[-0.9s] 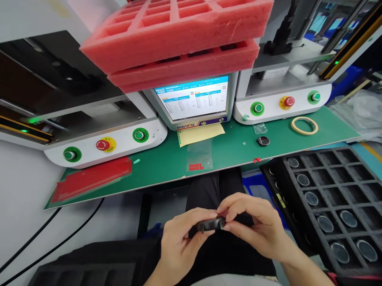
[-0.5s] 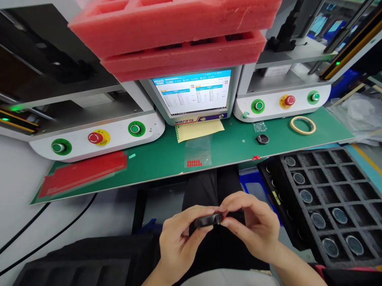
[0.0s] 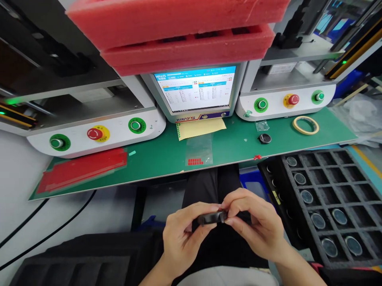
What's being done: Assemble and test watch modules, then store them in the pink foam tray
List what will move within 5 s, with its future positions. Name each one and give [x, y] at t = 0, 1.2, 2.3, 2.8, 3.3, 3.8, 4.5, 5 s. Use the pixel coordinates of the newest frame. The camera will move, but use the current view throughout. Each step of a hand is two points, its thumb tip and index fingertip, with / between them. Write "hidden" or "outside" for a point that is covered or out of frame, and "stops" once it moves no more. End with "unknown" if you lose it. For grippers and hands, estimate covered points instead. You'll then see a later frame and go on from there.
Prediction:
round black watch module: [213, 218] [206, 180] [216, 180] [226, 201] [237, 204] [240, 208] [237, 208] [218, 200]
clear plastic film: [262, 126] [262, 126] [254, 126] [229, 199] [236, 212] [243, 207] [243, 204] [275, 166]
small red sticker: hidden hidden [190, 198] [200, 237] [207, 242] [216, 253] [212, 247] [195, 238]
left hand: [214, 219]/[219, 210] [201, 186]/[205, 173] [214, 174]/[226, 176] [228, 193]/[235, 189] [234, 199]/[238, 194] [241, 206]/[243, 194] [238, 204]/[241, 194] [221, 195]/[218, 186]
right hand: [226, 219]/[227, 221] [201, 238]/[199, 242] [256, 131]/[256, 134] [241, 225]/[238, 223] [249, 230]/[241, 229] [245, 204]/[248, 208] [249, 200]/[253, 208] [282, 161]/[285, 158]

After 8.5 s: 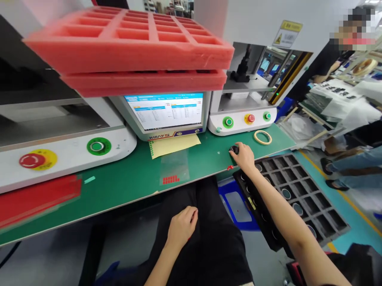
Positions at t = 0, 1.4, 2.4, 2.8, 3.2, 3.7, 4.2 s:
round black watch module: [235, 149] [198, 212] [200, 210] [199, 215] [195, 233] [200, 253] [204, 250]
small red sticker: hidden [180, 242] [183, 236] [179, 250] outside outside outside
left hand: [195, 212]/[199, 214] [195, 200]/[202, 199] [198, 198]/[205, 199] [201, 207]/[207, 200] [199, 238]/[197, 228] [192, 259]/[201, 244] [197, 258]/[207, 242]
right hand: [228, 150]/[233, 145] [292, 187]/[289, 189] [282, 195]/[282, 194] [244, 203]/[238, 202] [209, 237]/[205, 236] [213, 247]/[209, 248] [215, 247]/[213, 243]

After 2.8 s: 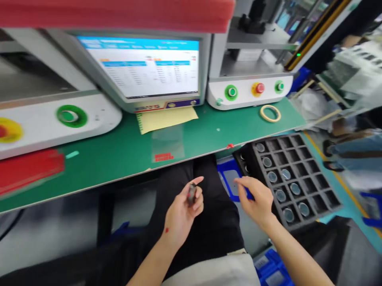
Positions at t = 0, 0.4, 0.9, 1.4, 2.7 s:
round black watch module: [192, 195] [183, 217] [187, 239] [192, 236] [172, 204]
small red sticker: [167, 230] outside outside outside hidden
left hand: [193, 187]/[201, 179] [189, 220]/[186, 212] [180, 242]/[188, 233] [186, 240]/[195, 229] [172, 207]/[174, 196]
right hand: [241, 184]/[235, 182] [200, 221]/[194, 223] [204, 232]/[197, 237] [206, 232]/[203, 231] [161, 260]/[167, 260]

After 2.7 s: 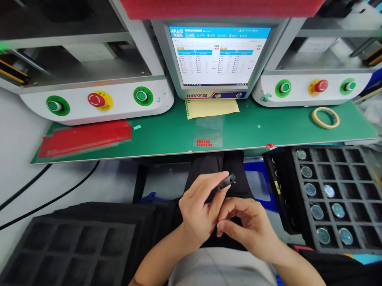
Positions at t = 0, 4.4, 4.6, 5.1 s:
round black watch module: [226, 183] outside [172, 272] [219, 236]
small red sticker: hidden outside outside [172, 283]
left hand: [223, 185]/[231, 176] outside [176, 271]/[177, 264] [226, 280]/[228, 214]

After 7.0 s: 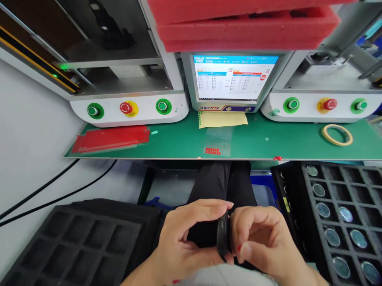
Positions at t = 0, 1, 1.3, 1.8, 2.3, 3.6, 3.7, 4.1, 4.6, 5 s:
round black watch module: [224, 235] [229, 234] [219, 205] [213, 210] [219, 219] [224, 231] [226, 234] [226, 241] stops
small red sticker: [176, 281] [171, 262] [170, 257] [172, 252] [198, 283] [170, 252] [172, 252] [176, 251] [177, 249] [174, 253]
small red sticker: [239, 248] [221, 209] [218, 201] [210, 202] [220, 218] [222, 213] [224, 215] hidden hidden hidden
left hand: [235, 265]/[227, 212] [235, 255]/[236, 214] [219, 218]/[231, 194] [212, 204]/[223, 213] [220, 222]/[232, 213] [221, 211]/[232, 229] [222, 213]/[233, 229] [223, 210]/[231, 237] [227, 210]/[237, 235] [226, 214]/[234, 236]
right hand: [238, 254]/[245, 257] [226, 248]/[239, 238] [253, 219]/[248, 214] [252, 215]/[253, 221] [226, 220]/[220, 200] [228, 253]/[243, 213] [228, 254]/[243, 215] [220, 268]/[245, 218] [223, 263]/[247, 214] [227, 268]/[247, 222]

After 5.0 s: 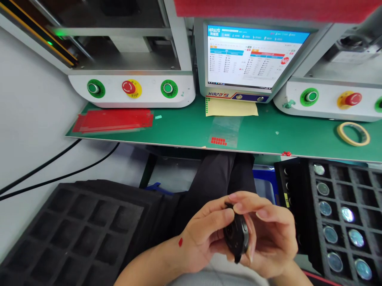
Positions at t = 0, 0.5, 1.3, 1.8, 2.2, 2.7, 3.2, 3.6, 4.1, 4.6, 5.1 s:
round black watch module: [236, 233] [238, 227] [208, 141] [198, 126] stops
empty black foam tray: [78, 234] [78, 234] [78, 234] [78, 234] [78, 234] [11, 273] [66, 250] [117, 191] hidden hidden hidden
small red sticker: [180, 241] [179, 237] [184, 158] [181, 145] [108, 239] [148, 202] [173, 179] [151, 188] [112, 205] hidden hidden
left hand: [237, 206]/[243, 228] [236, 207]/[246, 230] [215, 138]/[211, 144] [186, 129]/[183, 124] [115, 210]/[126, 199] [127, 207]/[142, 197] [176, 175]/[176, 173] [178, 172]/[177, 170] [130, 190]/[129, 196] [124, 218]/[122, 221] [111, 222]/[108, 222]
right hand: [235, 260]/[262, 217] [229, 254]/[262, 206] [231, 189]/[241, 169] [237, 193]/[240, 181] [219, 186]/[221, 180] [215, 192]/[217, 188] [214, 196]/[216, 193] [223, 193]/[225, 190] [226, 192]/[228, 189] [220, 198]/[223, 192] [219, 197]/[223, 192]

